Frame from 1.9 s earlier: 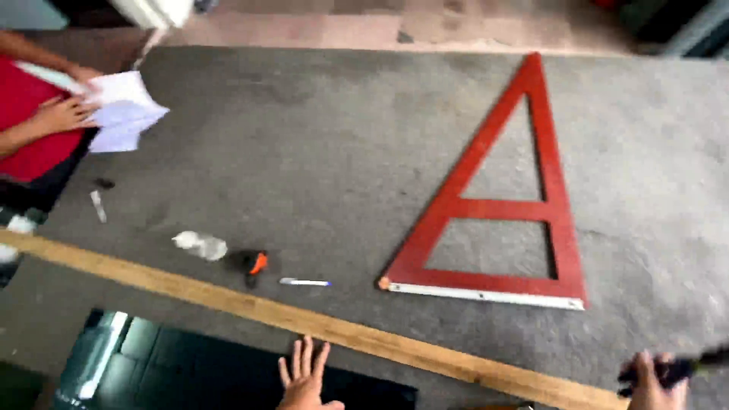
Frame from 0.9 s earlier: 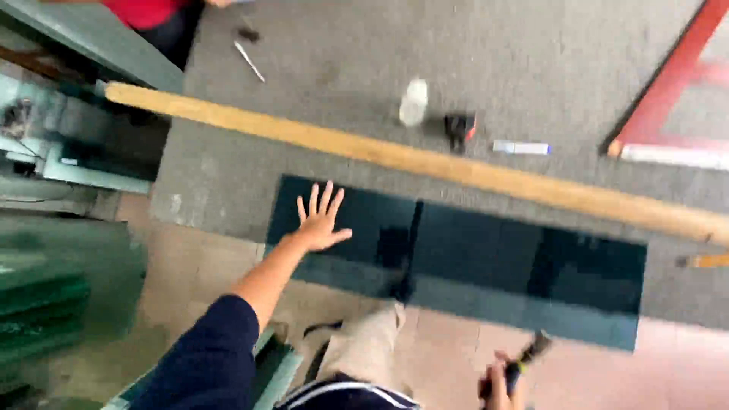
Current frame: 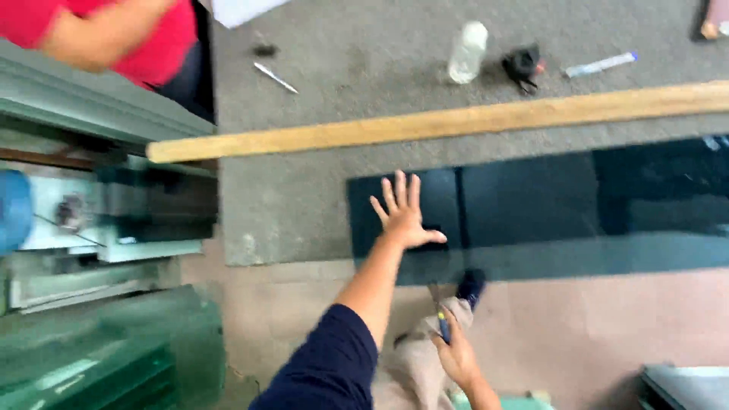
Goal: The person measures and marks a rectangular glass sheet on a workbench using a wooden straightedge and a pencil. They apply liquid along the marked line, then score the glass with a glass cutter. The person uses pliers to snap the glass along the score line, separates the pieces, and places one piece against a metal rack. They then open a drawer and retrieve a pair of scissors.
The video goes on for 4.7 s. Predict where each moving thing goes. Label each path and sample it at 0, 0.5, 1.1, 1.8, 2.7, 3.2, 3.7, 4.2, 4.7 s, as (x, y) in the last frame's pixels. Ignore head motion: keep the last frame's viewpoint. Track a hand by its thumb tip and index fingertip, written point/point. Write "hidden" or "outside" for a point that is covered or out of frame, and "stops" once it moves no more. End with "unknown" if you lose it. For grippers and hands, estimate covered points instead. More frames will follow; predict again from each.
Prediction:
glass pliers with blue and yellow handles: (441, 317) (445, 310) (437, 311) (461, 303) (460, 306) (519, 304) stops
right hand: (434, 335)/(441, 307) (438, 331)/(437, 330) (429, 333)/(429, 333) (450, 328)/(450, 323) (453, 330)/(452, 323) (505, 327)/(502, 317) (510, 329)/(508, 320) (509, 324)/(507, 317) (508, 323)/(507, 316)

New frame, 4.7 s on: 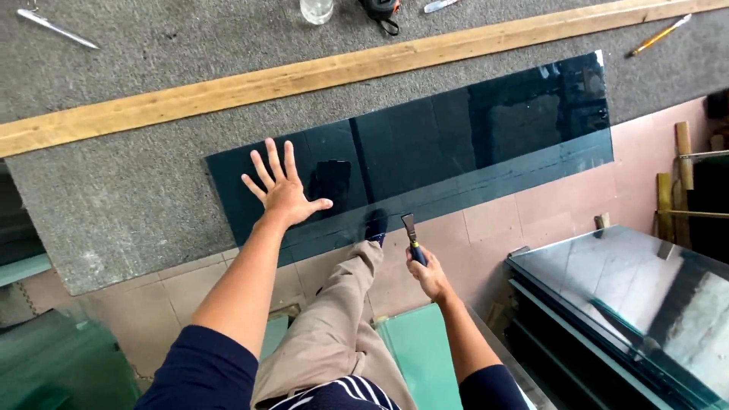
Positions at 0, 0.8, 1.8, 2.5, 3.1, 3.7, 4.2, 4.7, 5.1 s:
glass pliers with blue and yellow handles: (413, 243) (412, 242) (500, 215) (498, 216) (492, 217) stops
left hand: (329, 204)/(287, 141) (328, 206)/(286, 143) (434, 163)/(402, 109) (463, 160)/(422, 104) stops
right hand: (407, 266)/(406, 259) (408, 266)/(404, 259) (496, 238)/(488, 231) (493, 237)/(491, 231) (490, 239)/(488, 233) stops

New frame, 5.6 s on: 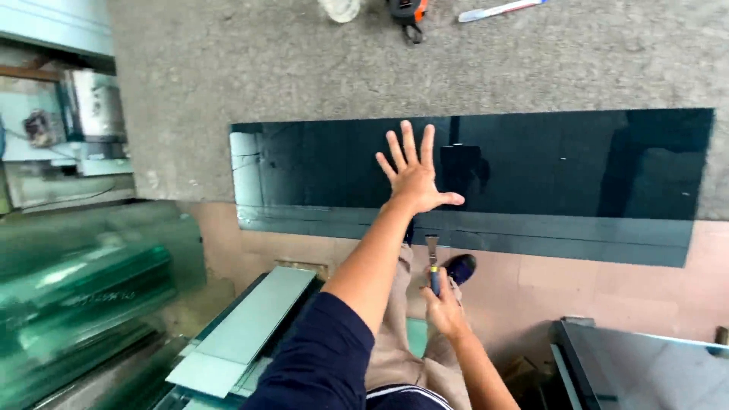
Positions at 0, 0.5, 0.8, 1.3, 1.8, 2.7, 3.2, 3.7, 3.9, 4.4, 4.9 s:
glass pliers with blue and yellow handles: (434, 266) (407, 273) (405, 279) (404, 271) (402, 264) (397, 258) (395, 257) (393, 254) (407, 260) (423, 256) (428, 243)
narrow dark glass strip: (456, 239) (456, 239) (456, 239) (456, 239) (432, 237) (439, 236) (440, 237) (433, 235) stops
right hand: (423, 290)/(425, 276) (395, 281)/(400, 274) (388, 277)/(394, 265) (387, 277)/(394, 258) (395, 281)/(397, 273) (391, 278)/(394, 268) (388, 275)/(392, 264) (386, 270)/(395, 259) (396, 278)/(405, 268) (413, 272)/(417, 256) (426, 249)/(430, 245)

